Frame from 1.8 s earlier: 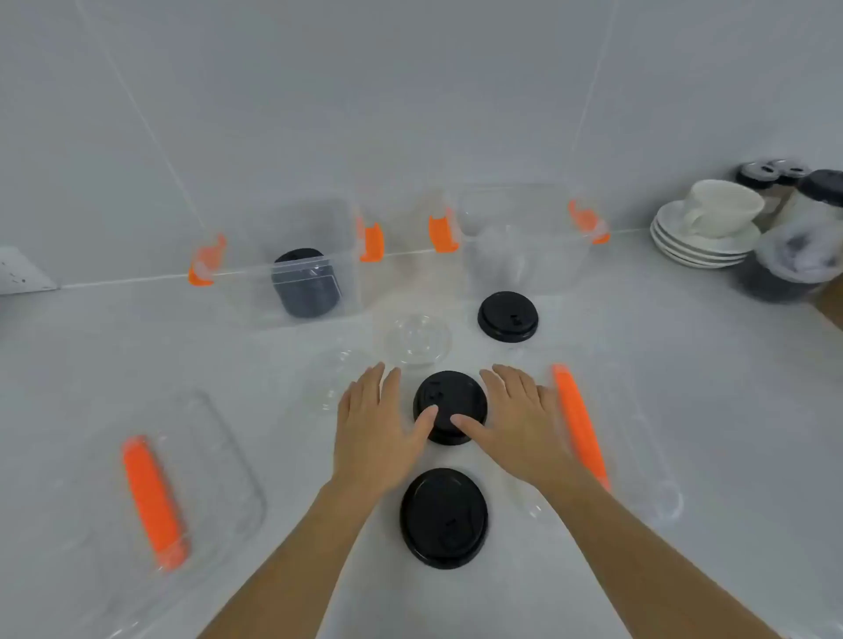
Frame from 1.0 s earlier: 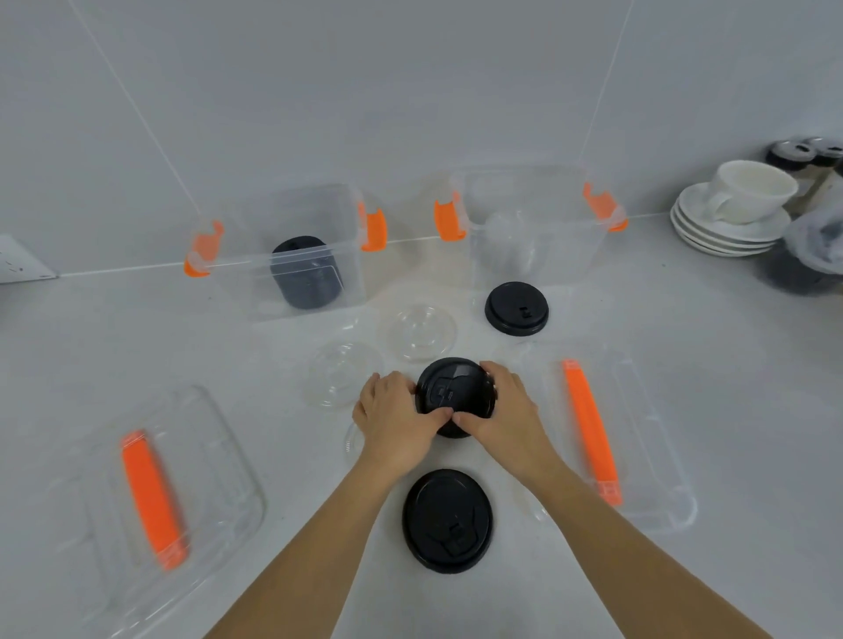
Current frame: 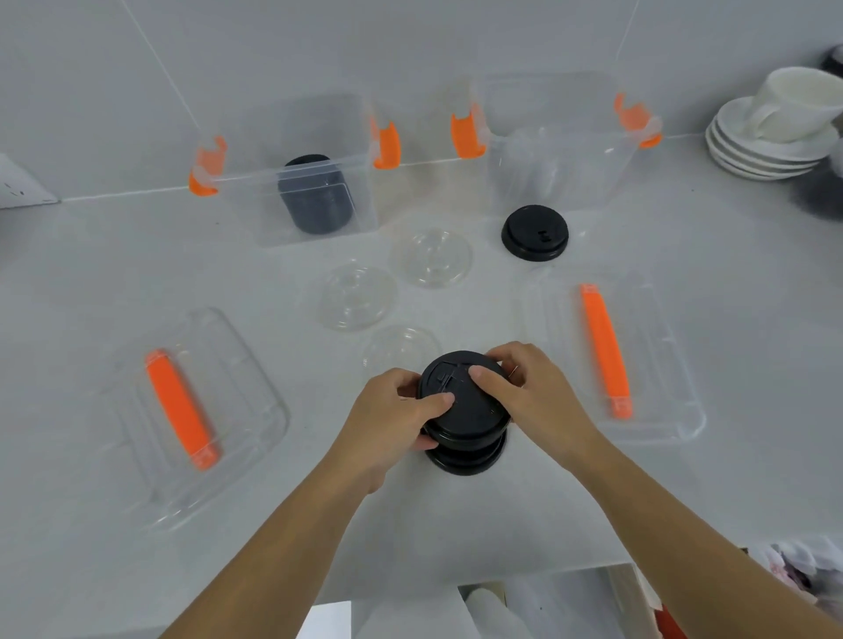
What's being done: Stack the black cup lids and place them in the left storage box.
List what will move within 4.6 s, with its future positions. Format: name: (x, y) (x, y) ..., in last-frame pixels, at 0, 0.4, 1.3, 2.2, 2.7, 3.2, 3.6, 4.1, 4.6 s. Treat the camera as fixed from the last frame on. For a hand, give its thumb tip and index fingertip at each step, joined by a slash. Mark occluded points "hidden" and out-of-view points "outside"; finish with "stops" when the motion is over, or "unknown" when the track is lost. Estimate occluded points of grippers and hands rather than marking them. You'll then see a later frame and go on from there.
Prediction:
black cup lid: (464, 395) (461, 416) (469, 391) (560, 193) (543, 209) (533, 226) (540, 216) (489, 154) (301, 58)
black cup lid: (465, 456) (465, 456) (456, 430) hidden hidden hidden hidden hidden hidden
black cup lid: (535, 232) (535, 232) (535, 232) (535, 232) (535, 232) (535, 232) (545, 240) (495, 187) (295, 106)
left hand: (451, 392)/(441, 381) (449, 416)/(444, 400) (466, 414)/(443, 375) (551, 200)/(523, 189) (537, 205)/(534, 203) (528, 217)/(505, 221) (529, 218)/(527, 217) (474, 152)/(476, 163) (284, 51)/(295, 68)
right hand: (473, 364)/(476, 363) (471, 387)/(476, 383) (457, 376)/(486, 353) (555, 180)/(570, 173) (535, 188)/(542, 218) (527, 208)/(545, 223) (525, 204)/(546, 206) (481, 128)/(502, 132) (284, 22)/(328, 38)

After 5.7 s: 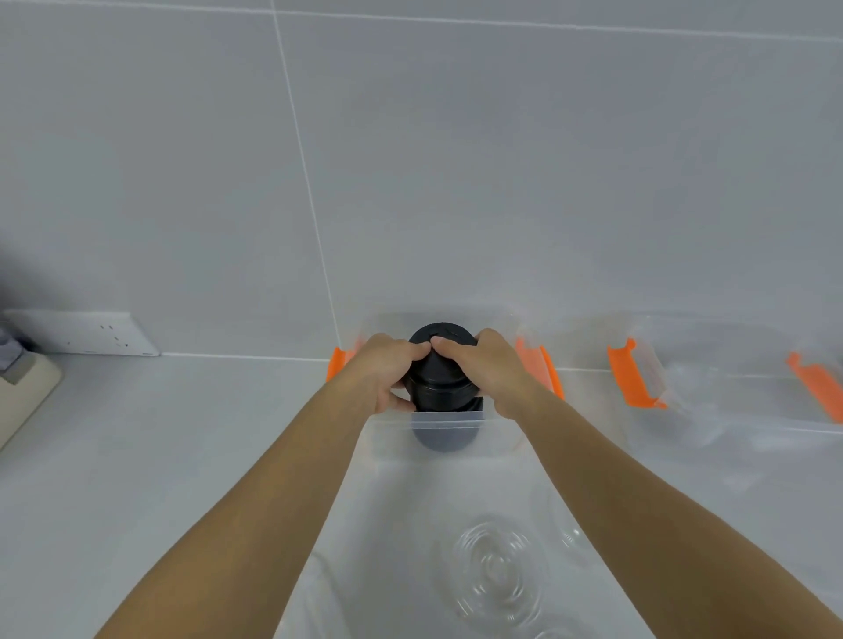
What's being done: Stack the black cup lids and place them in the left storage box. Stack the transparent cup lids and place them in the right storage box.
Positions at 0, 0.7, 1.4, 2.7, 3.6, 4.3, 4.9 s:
black cup lid: (443, 354) (450, 368) stops
transparent cup lid: outside outside outside outside outside outside (498, 561)
left hand: (431, 349)/(432, 357) (437, 364)/(438, 365) (425, 371)/(429, 368) (454, 366)/(414, 318) outside/(524, 587) outside/(497, 582) (480, 588)/(462, 547)
right hand: (431, 336)/(456, 347) (441, 355)/(453, 363) (444, 357)/(447, 364) (529, 371)/(591, 303) outside/(614, 614) outside (542, 579)/(546, 542)

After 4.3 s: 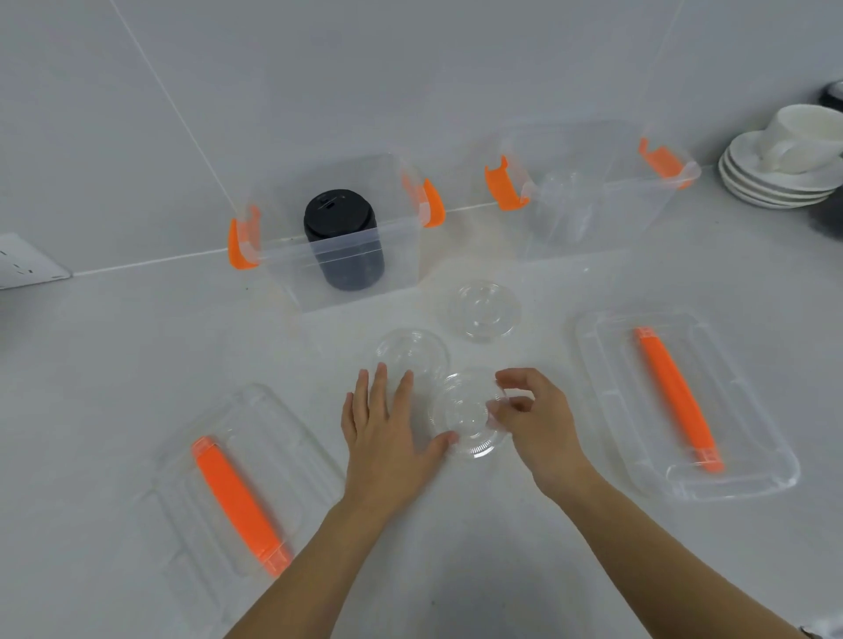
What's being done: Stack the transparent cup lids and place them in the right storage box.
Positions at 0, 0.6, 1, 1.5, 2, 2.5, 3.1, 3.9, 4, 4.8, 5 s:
transparent cup lid: (469, 412) (413, 357) (412, 361) (414, 365) (430, 351) (474, 305) (484, 311) (495, 303) (503, 294) (589, 126) (587, 142)
left hand: (461, 422)/(405, 362) (387, 363)/(372, 342) (384, 367)/(380, 354) (385, 372)/(394, 356) (405, 356)/(405, 332) (453, 304)/(451, 288) (465, 312)/(463, 296) (485, 305)/(476, 291) (493, 296)/(482, 281) (582, 128)/(581, 121) (592, 109)/(588, 123)
right hand: (494, 404)/(491, 375) (436, 347)/(441, 326) (434, 349)/(438, 330) (437, 359)/(437, 358) (453, 343)/(452, 333) (502, 297)/(500, 288) (510, 306)/(515, 312) (517, 291)/(520, 280) (527, 281)/(527, 267) (623, 115)/(614, 129) (611, 132)/(601, 145)

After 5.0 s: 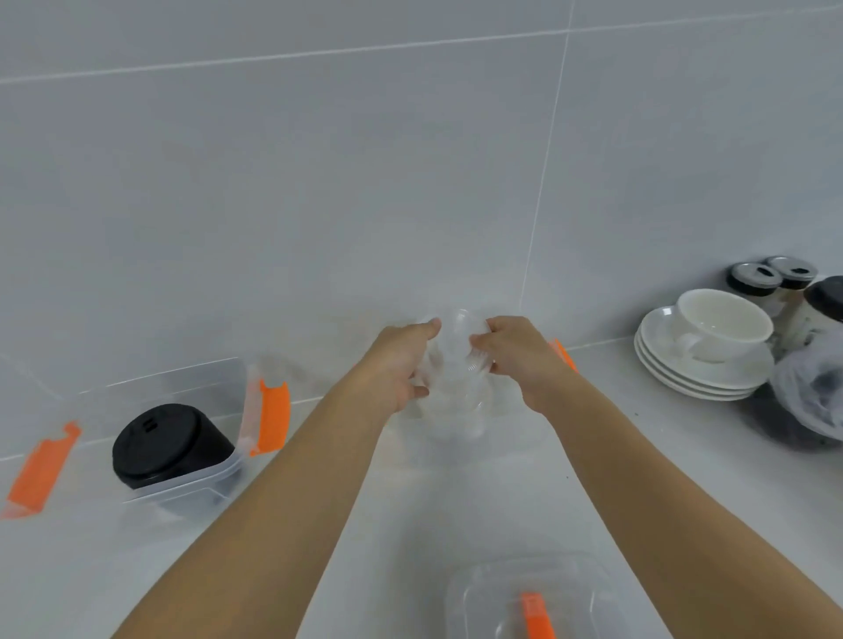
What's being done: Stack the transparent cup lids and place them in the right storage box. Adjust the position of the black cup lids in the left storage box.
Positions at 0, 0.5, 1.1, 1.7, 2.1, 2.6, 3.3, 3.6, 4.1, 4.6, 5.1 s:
transparent cup lid: (457, 345) (455, 373) stops
left hand: (444, 324)/(445, 336) (446, 353)/(440, 357) (448, 363)/(435, 362) (448, 358)/(430, 357) (444, 358)/(436, 382) (434, 380)/(424, 385) (438, 376)/(433, 378) (438, 345)/(425, 350) (301, 259)/(306, 250) (1, 377)/(35, 336) (122, 428)/(132, 427)
right hand: (472, 345)/(473, 349) (472, 366)/(470, 371) (460, 362)/(474, 362) (462, 361)/(478, 359) (468, 354)/(484, 359) (475, 360)/(471, 382) (483, 370)/(478, 383) (472, 353)/(484, 364) (403, 255)/(417, 270) (167, 336)/(197, 303) (154, 401)/(212, 397)

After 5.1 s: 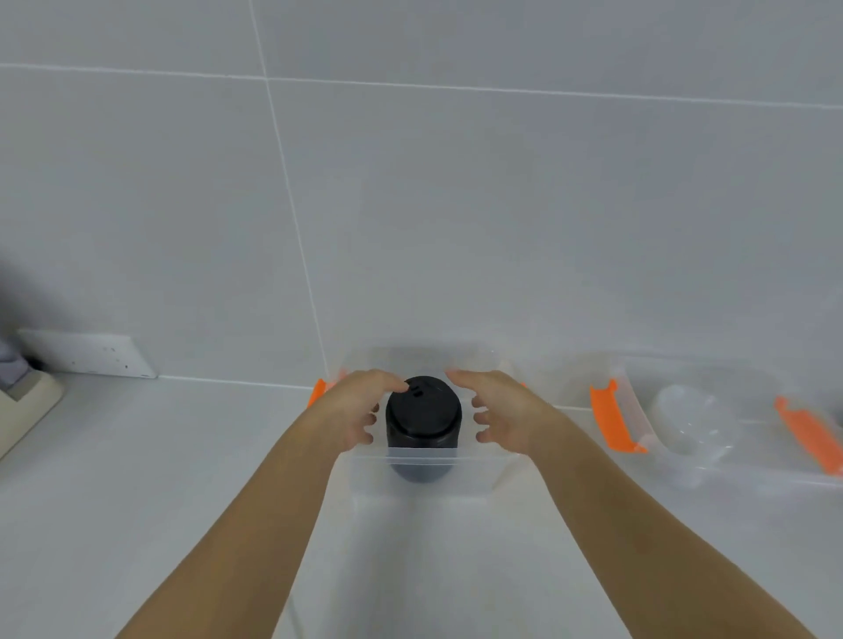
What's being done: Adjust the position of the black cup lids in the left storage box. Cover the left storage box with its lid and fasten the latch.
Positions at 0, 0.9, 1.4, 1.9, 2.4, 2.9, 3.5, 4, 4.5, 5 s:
clear box lid with orange handle: hidden hidden hidden hidden hidden outside outside outside outside (336, 434)
left hand: (411, 389)/(391, 388) (402, 410)/(398, 412) (402, 396)/(399, 397) (405, 403)/(403, 410) (409, 377)/(390, 369) (261, 350)/(245, 302) outside outside (134, 630)/(95, 585) (245, 426)/(227, 416)
right hand: (442, 373)/(459, 379) (453, 407)/(445, 413) (438, 391)/(449, 398) (441, 399)/(433, 403) (438, 364)/(449, 359) (382, 347)/(404, 302) outside/(313, 539) outside/(303, 637) (245, 626)/(315, 499) (395, 380)/(464, 300)

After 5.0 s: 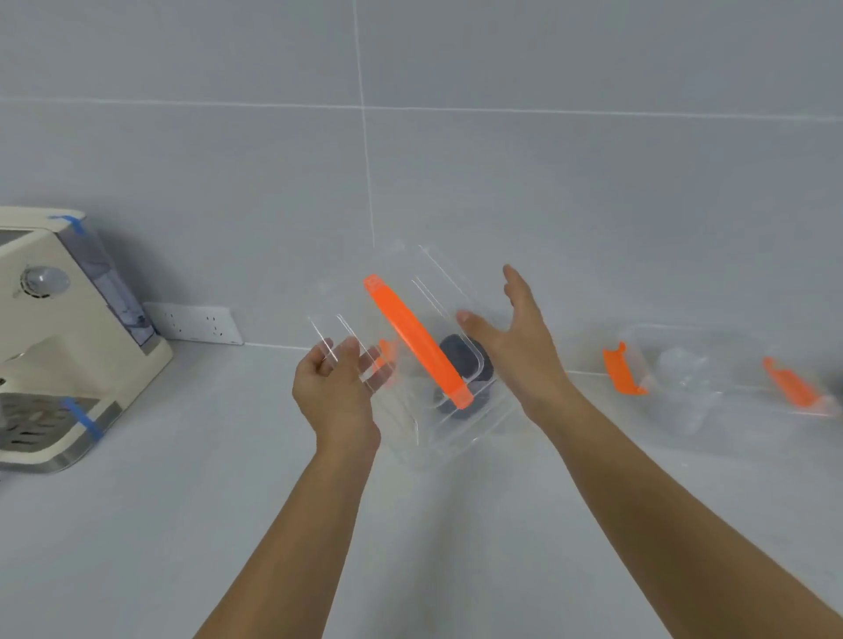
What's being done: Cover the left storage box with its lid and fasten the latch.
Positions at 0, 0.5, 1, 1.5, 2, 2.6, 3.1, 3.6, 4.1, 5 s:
clear box lid with orange handle: (418, 343) (450, 293) (459, 288) (465, 322) (465, 334) (464, 344) (466, 350) stops
left hand: (355, 340)/(340, 337) (407, 314)/(377, 321) (368, 280)/(367, 287) (399, 324)/(401, 332) (402, 329)/(401, 343) (403, 333)/(397, 359) (404, 336)/(400, 353) (398, 357)/(386, 359) (395, 353)/(385, 344) (398, 350)/(390, 357)
right hand: (458, 305)/(503, 258) (500, 321)/(554, 310) (527, 304)/(557, 286) (535, 322)/(543, 303) (528, 335)/(526, 331) (531, 347)/(533, 353) (528, 353)/(551, 349) (528, 362)/(542, 375) (536, 362)/(544, 371) (535, 357)/(551, 369)

